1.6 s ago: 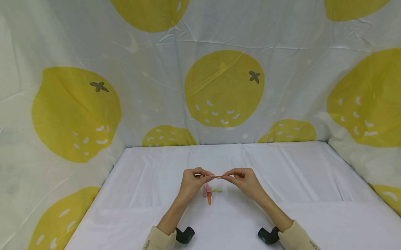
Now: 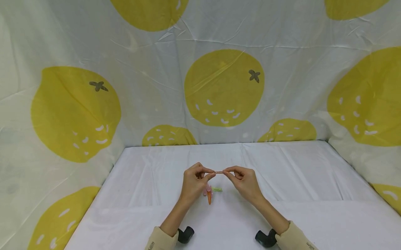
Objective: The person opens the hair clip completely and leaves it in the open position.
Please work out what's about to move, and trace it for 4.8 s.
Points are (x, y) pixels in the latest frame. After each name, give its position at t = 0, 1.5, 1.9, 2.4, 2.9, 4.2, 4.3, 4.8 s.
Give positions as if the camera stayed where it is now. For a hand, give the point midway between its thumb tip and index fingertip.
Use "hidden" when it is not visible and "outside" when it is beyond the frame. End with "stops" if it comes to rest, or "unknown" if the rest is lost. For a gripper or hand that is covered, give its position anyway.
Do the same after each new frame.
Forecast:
orange hair clip: (219, 172) (219, 176) (217, 174) (215, 158) stops
left hand: (211, 175) (211, 179) (209, 177) (208, 159) (208, 159) (201, 169) (201, 173) (205, 186)
right hand: (219, 175) (219, 176) (218, 173) (216, 159) (215, 157) (218, 162) (217, 167) (217, 190)

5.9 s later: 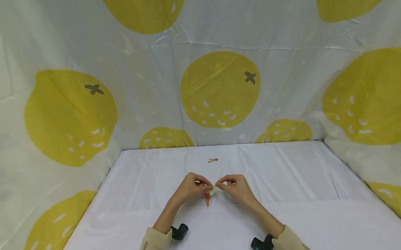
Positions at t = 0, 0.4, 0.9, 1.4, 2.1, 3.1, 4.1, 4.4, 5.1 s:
green hair clip: (213, 190) (213, 185) (214, 184) (212, 179) (215, 177) (214, 178) (213, 176) (213, 178) (213, 165)
left hand: (208, 190) (207, 186) (208, 181) (203, 177) (206, 179) (207, 180) (205, 179) (204, 178) (205, 166)
right hand: (212, 185) (210, 185) (211, 189) (210, 183) (215, 177) (215, 181) (215, 179) (214, 180) (214, 165)

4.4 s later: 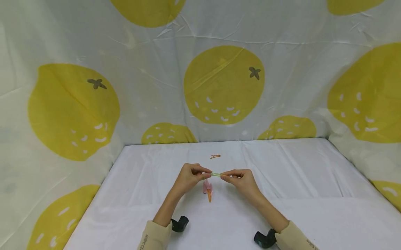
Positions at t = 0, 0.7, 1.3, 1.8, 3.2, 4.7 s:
green hair clip: (216, 174) (216, 161) stops
left hand: (207, 175) (208, 162) (207, 160) (206, 162) (203, 187) (202, 188)
right hand: (217, 177) (217, 162) (216, 160) (216, 160) (207, 189) (210, 187)

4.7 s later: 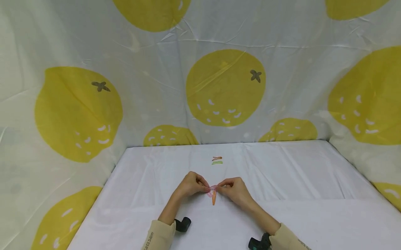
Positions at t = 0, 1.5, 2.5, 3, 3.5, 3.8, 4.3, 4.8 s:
pink hair clip: (212, 187) (217, 179) (216, 176) (218, 177) (217, 176) (217, 176) (217, 176) (218, 170)
left hand: (204, 190) (211, 178) (207, 176) (209, 178) (209, 177) (210, 177) (210, 178) (211, 172)
right hand: (212, 189) (216, 184) (216, 178) (218, 179) (217, 178) (218, 177) (218, 177) (219, 170)

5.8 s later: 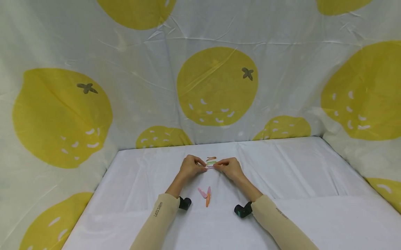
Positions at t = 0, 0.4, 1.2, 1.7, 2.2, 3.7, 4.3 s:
left hand: (202, 168) (202, 169) (202, 186) (199, 194) (200, 195) (202, 194) (203, 189)
right hand: (211, 166) (211, 165) (212, 183) (208, 192) (206, 195) (207, 196) (209, 190)

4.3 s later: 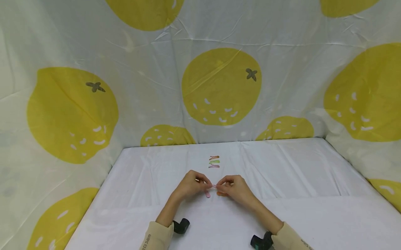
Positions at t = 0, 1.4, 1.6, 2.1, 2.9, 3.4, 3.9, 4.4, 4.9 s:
pink hair clip: (214, 186) (217, 179) (217, 179) (215, 179) (214, 172) stops
left hand: (207, 187) (208, 181) (208, 182) (207, 181) (205, 174) (205, 173) (204, 171) (203, 170) (208, 185)
right hand: (213, 188) (218, 181) (218, 181) (215, 180) (214, 170) (214, 171) (214, 170) (215, 169) (217, 184)

